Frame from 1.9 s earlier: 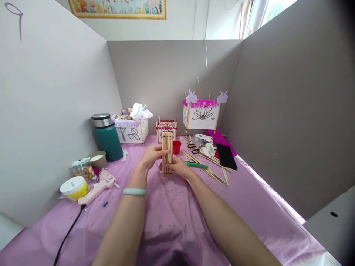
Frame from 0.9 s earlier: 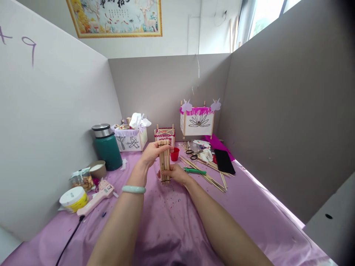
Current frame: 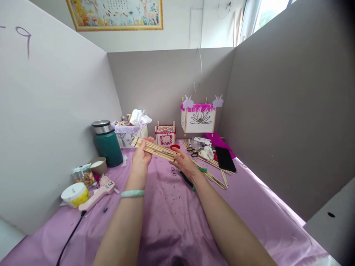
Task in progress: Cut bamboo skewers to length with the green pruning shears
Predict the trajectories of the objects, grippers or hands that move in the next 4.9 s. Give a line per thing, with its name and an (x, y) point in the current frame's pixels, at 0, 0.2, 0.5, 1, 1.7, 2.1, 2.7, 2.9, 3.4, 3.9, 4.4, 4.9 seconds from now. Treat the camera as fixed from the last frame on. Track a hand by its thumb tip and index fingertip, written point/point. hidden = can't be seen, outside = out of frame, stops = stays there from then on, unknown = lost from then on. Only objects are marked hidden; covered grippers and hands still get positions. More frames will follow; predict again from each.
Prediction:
bundle of bamboo skewers: (155, 150) (155, 153) (169, 156) (173, 157) (164, 160) (157, 157) (159, 160) (156, 161) (156, 161) (158, 159) (163, 160) (163, 161)
left hand: (147, 139)/(147, 138) (142, 146)/(144, 144) (156, 152)/(156, 150) (165, 151)/(163, 145) (171, 149)/(167, 148) (163, 145)/(160, 149) (165, 148)/(162, 153) (162, 147)/(158, 154) (162, 147)/(158, 153) (163, 147)/(161, 152) (168, 149)/(167, 146) (175, 151)/(169, 155)
right hand: (173, 155)/(170, 149) (172, 160)/(167, 151) (172, 152)/(169, 148) (169, 153)/(168, 155) (162, 161)/(160, 159) (169, 163)/(169, 162) (172, 169)/(172, 168) (170, 165)/(171, 165) (167, 153)/(166, 153) (171, 151)/(172, 156) (163, 172)/(164, 173) (162, 176)/(163, 175)

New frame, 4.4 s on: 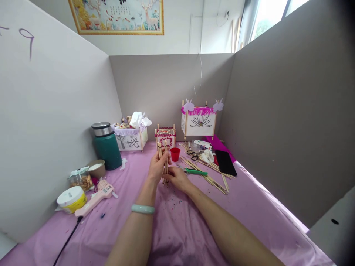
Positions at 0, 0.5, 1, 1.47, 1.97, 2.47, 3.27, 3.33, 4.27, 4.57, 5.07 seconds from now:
left hand: (169, 152)/(167, 149) (176, 154)/(170, 158) (172, 151)/(168, 152) (161, 147)/(166, 154) (171, 152)/(164, 157) (173, 152)/(168, 153) (174, 150)/(169, 153) (174, 150)/(168, 153) (171, 143)/(169, 146) (170, 146)/(170, 144) (170, 145)/(166, 148)

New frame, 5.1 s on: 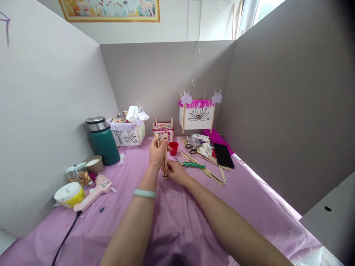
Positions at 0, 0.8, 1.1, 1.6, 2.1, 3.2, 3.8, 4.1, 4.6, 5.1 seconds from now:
left hand: (167, 139)/(163, 141) (164, 141)/(166, 141) (168, 142)/(165, 142) (170, 141)/(166, 144) (173, 135)/(168, 142) (169, 139)/(169, 142) (168, 139)/(169, 135) (170, 140)/(170, 138) (171, 140)/(167, 144) (166, 137)/(170, 142)

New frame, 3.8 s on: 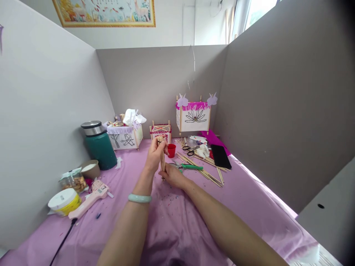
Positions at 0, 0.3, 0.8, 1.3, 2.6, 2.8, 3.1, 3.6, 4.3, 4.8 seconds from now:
left hand: (165, 141)/(165, 138) (166, 143)/(166, 141) (168, 142)/(164, 146) (163, 140)/(166, 144) (167, 141)/(169, 146) (166, 140)/(170, 144) (166, 140)/(169, 146) stops

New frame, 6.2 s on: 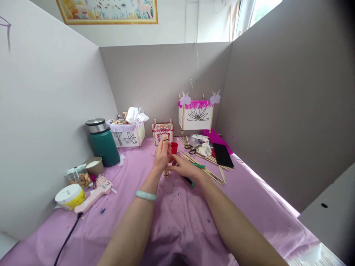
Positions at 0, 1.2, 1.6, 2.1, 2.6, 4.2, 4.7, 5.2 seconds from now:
left hand: (168, 140)/(169, 146) (167, 140)/(169, 143) (162, 140)/(166, 147) (160, 141)/(165, 147) (163, 141)/(168, 148) unknown
right hand: (167, 167)/(167, 163) (166, 142)/(159, 138) (162, 158)/(161, 148) (160, 170)/(160, 169) (159, 165)/(161, 166) unknown

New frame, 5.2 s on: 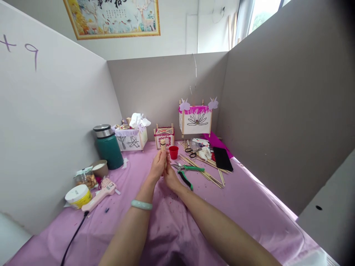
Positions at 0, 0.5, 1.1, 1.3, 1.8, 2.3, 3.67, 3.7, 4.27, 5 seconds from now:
left hand: (166, 150)/(169, 153) (159, 151)/(162, 154) (162, 150)/(165, 154) (162, 151)/(165, 154) (162, 151)/(166, 154) (163, 151)/(167, 155) (164, 151)/(167, 154) (164, 151)/(168, 154) (163, 152)/(167, 155) (165, 149)/(169, 152)

